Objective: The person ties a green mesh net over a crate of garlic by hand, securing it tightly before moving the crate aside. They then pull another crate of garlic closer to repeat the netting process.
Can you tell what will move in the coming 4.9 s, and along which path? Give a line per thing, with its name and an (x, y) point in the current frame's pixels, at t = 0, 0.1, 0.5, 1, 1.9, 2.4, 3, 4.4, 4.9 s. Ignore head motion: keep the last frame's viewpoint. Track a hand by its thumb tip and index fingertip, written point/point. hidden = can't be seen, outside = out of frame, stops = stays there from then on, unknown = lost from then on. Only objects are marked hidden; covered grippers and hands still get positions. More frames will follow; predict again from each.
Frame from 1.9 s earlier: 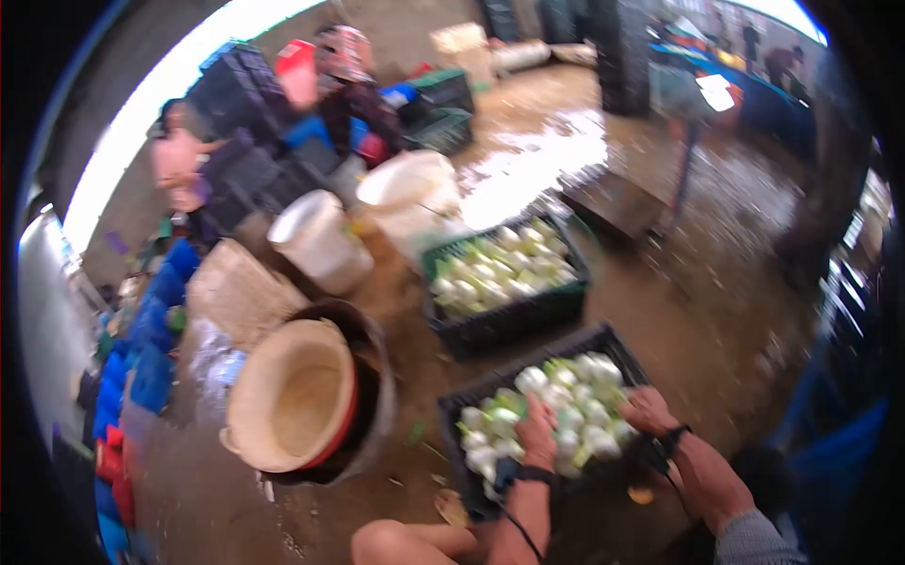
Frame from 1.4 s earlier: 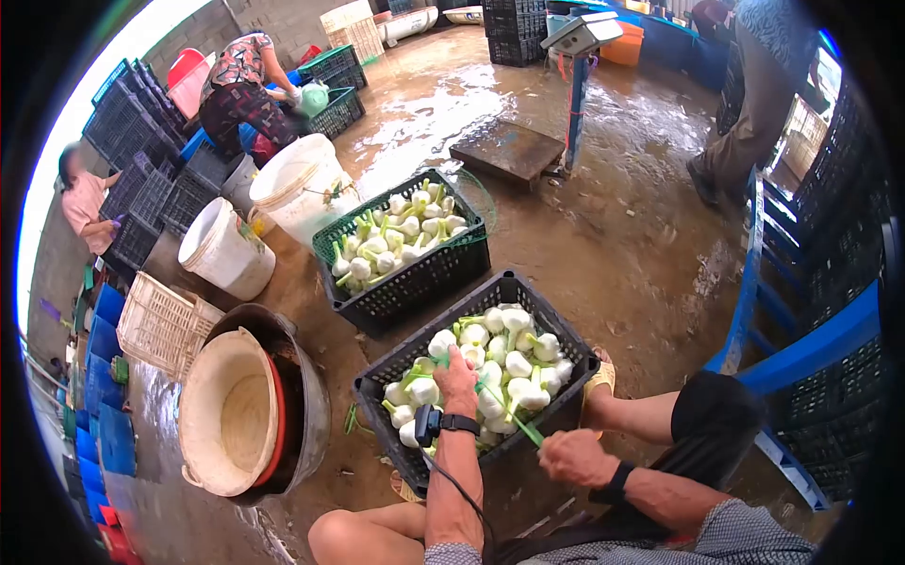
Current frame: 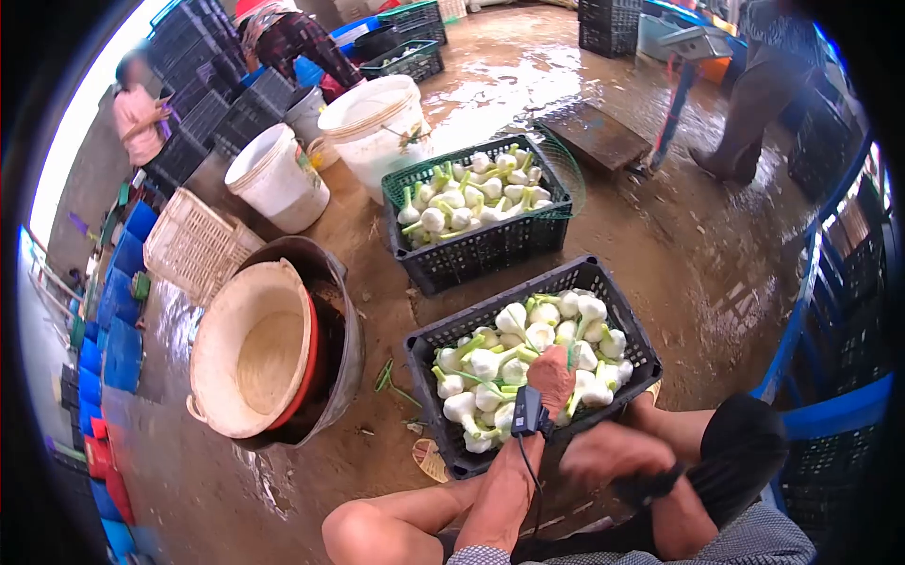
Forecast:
green mesh net: (563, 359) (564, 358) (552, 363) (538, 369) (541, 357) (540, 348) (545, 353) hidden (523, 362)
green tying string: (571, 353) (574, 352) (550, 341) (522, 329) (570, 385) (459, 439) (505, 369) hidden (558, 355)
left hand: (575, 351)/(565, 358) (576, 352)/(566, 358) (572, 368)/(567, 369) (570, 369)/(564, 361) (513, 322)/(531, 340) (534, 319)/(543, 341) (552, 334)/(551, 349) (578, 366)/(568, 347) (518, 347)/(531, 370)
right hand: (583, 466)/(568, 472) (576, 415)/(569, 418) (462, 376)/(465, 369) (510, 286)/(514, 297) (602, 419)/(595, 410) (473, 469)/(467, 456) (433, 461)/(420, 440) (461, 350)/(470, 348) (590, 299)/(589, 304)

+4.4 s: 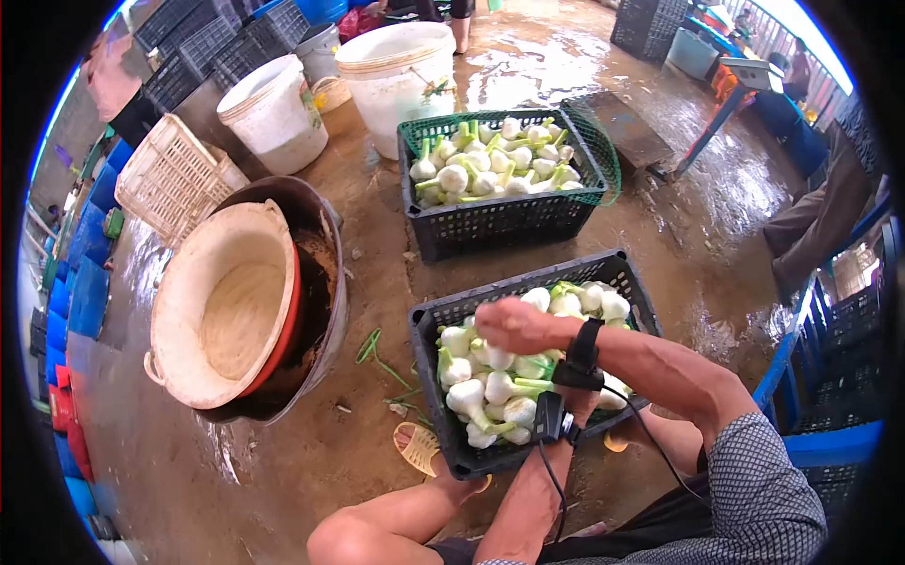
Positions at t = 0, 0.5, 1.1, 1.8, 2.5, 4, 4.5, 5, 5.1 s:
green mesh net: hidden (552, 356) (560, 355) (568, 358) (573, 358) (569, 377) (573, 381) (568, 403) (568, 404)
green tying string: hidden (588, 353) (604, 380) (606, 381) (582, 419) (554, 349) (567, 370) (513, 375) (512, 373)
left hand: (599, 365)/(593, 345) (549, 339)/(559, 366) (550, 320)/(561, 340) (578, 343)/(549, 346) (595, 340)/(573, 355) (567, 379)/(566, 371) (566, 399)/(577, 375) (565, 408)/(573, 386) (573, 411)/(574, 388)
right hand: (485, 335)/(495, 334) (625, 297)/(624, 302) (645, 375)/(638, 381) (649, 378)/(644, 380) (582, 459)/(588, 457) (557, 340)/(563, 341) (578, 323)/(569, 337) (522, 388)/(532, 375) (523, 375)/(533, 370)

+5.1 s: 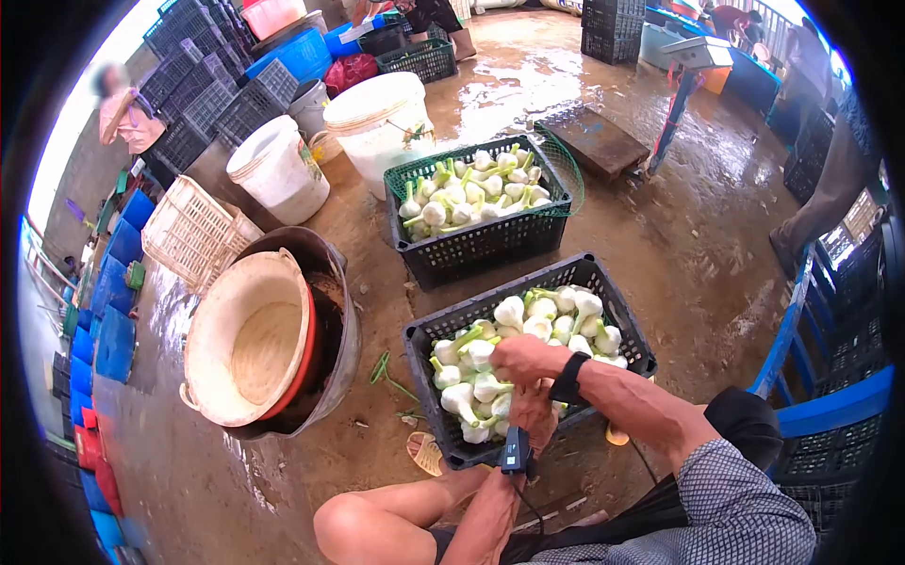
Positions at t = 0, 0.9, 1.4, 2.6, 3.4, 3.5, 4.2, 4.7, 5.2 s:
green mesh net: (546, 395) (550, 377) (551, 383) (550, 381) (554, 383) (555, 384) (555, 383) (552, 384) (549, 387)
green tying string: (491, 371) (552, 344) (552, 348) (532, 346) (539, 350) (540, 350) (541, 363) (538, 362) (534, 360)
left hand: (552, 402)/(549, 380) (543, 370)/(537, 343) (554, 372)/(551, 358) (542, 354)/(538, 363) (549, 369)/(540, 356) (547, 370)/(539, 358) (545, 373)/(541, 366) (540, 373)/(539, 365) (538, 368)/(538, 366)
right hand: (500, 371)/(510, 367) (564, 319)/(571, 332) (563, 314)/(556, 323) (547, 355)/(547, 350) (555, 357)/(556, 356) (557, 362)/(556, 362) (555, 363)/(555, 367) (551, 367)/(551, 367) (548, 363)/(547, 363)

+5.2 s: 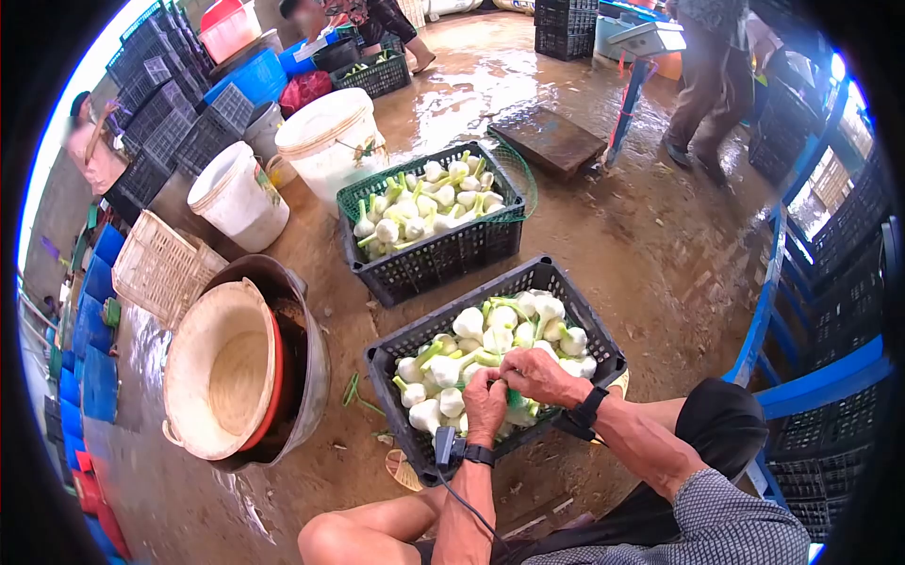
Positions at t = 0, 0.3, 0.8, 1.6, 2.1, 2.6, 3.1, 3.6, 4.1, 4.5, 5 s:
green mesh net: (515, 397) (516, 395) (520, 393) (516, 383) (519, 381) (519, 378) (514, 376) (515, 387) stops
green tying string: (495, 371) (494, 375) (501, 369) (500, 378) (503, 378) (503, 370) (500, 366) (480, 358) (473, 364) (470, 358) (493, 368)
left hand: (501, 379)/(501, 376) (501, 380)/(500, 375) (507, 382)/(505, 375) (487, 388)/(488, 394) (494, 385)/(496, 397) (474, 364)/(482, 376) (485, 372)/(489, 362) (498, 359)/(496, 369) (499, 370)/(499, 363) (497, 371)/(490, 357) (501, 384)/(489, 368)
right hand: (509, 374)/(508, 374) (513, 375)/(500, 368) (509, 372)/(507, 369) (527, 363)/(526, 362) (529, 362)/(528, 360) (528, 361)/(531, 360) (535, 362)/(535, 359) (489, 348)/(484, 340) (502, 375)/(488, 363) (505, 382)/(497, 369) (510, 372)/(513, 372)

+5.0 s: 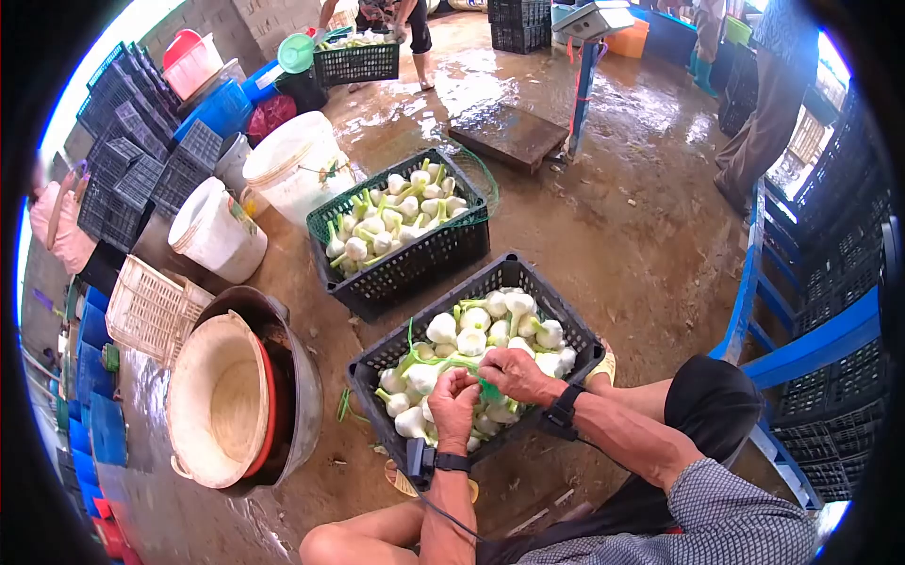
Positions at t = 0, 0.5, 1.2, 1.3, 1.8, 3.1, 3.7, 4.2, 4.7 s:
green tying string: (467, 370) (466, 369) (466, 375) (465, 375) (470, 374) (476, 374) (484, 380) hidden hidden
left hand: (477, 385)/(464, 370) (473, 383)/(460, 369) (468, 384)/(458, 370) (467, 384)/(456, 372) (479, 381)/(476, 376) (471, 385)/(471, 393) (402, 414)/(381, 410) unknown
right hand: (483, 373)/(486, 372) (482, 369)/(486, 366) (483, 385)/(482, 379) (485, 387)/(482, 381) (490, 372)/(491, 378) (493, 370)/(490, 369) (540, 321)/(541, 313) unknown

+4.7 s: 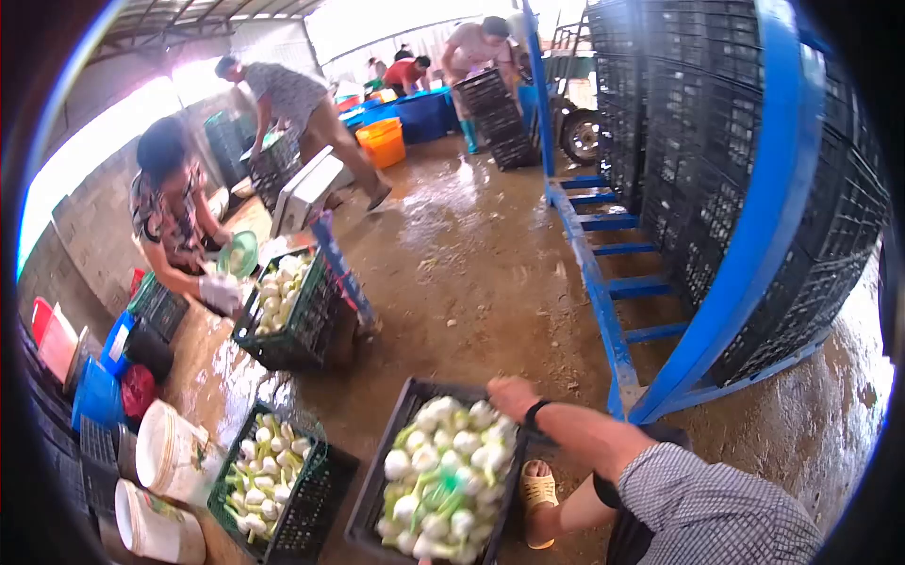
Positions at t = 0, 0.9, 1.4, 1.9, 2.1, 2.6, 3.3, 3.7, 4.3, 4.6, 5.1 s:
green tying string: hidden (455, 414) (448, 425) (454, 423) (460, 429) (461, 440) stops
black plastic crate of garlic: (279, 484) (279, 484) (280, 479) (324, 527) (371, 557) outside (409, 561) stops
green mesh net: (266, 475) (266, 475) (273, 471) (315, 519) (353, 558) outside outside outside outside outside outside

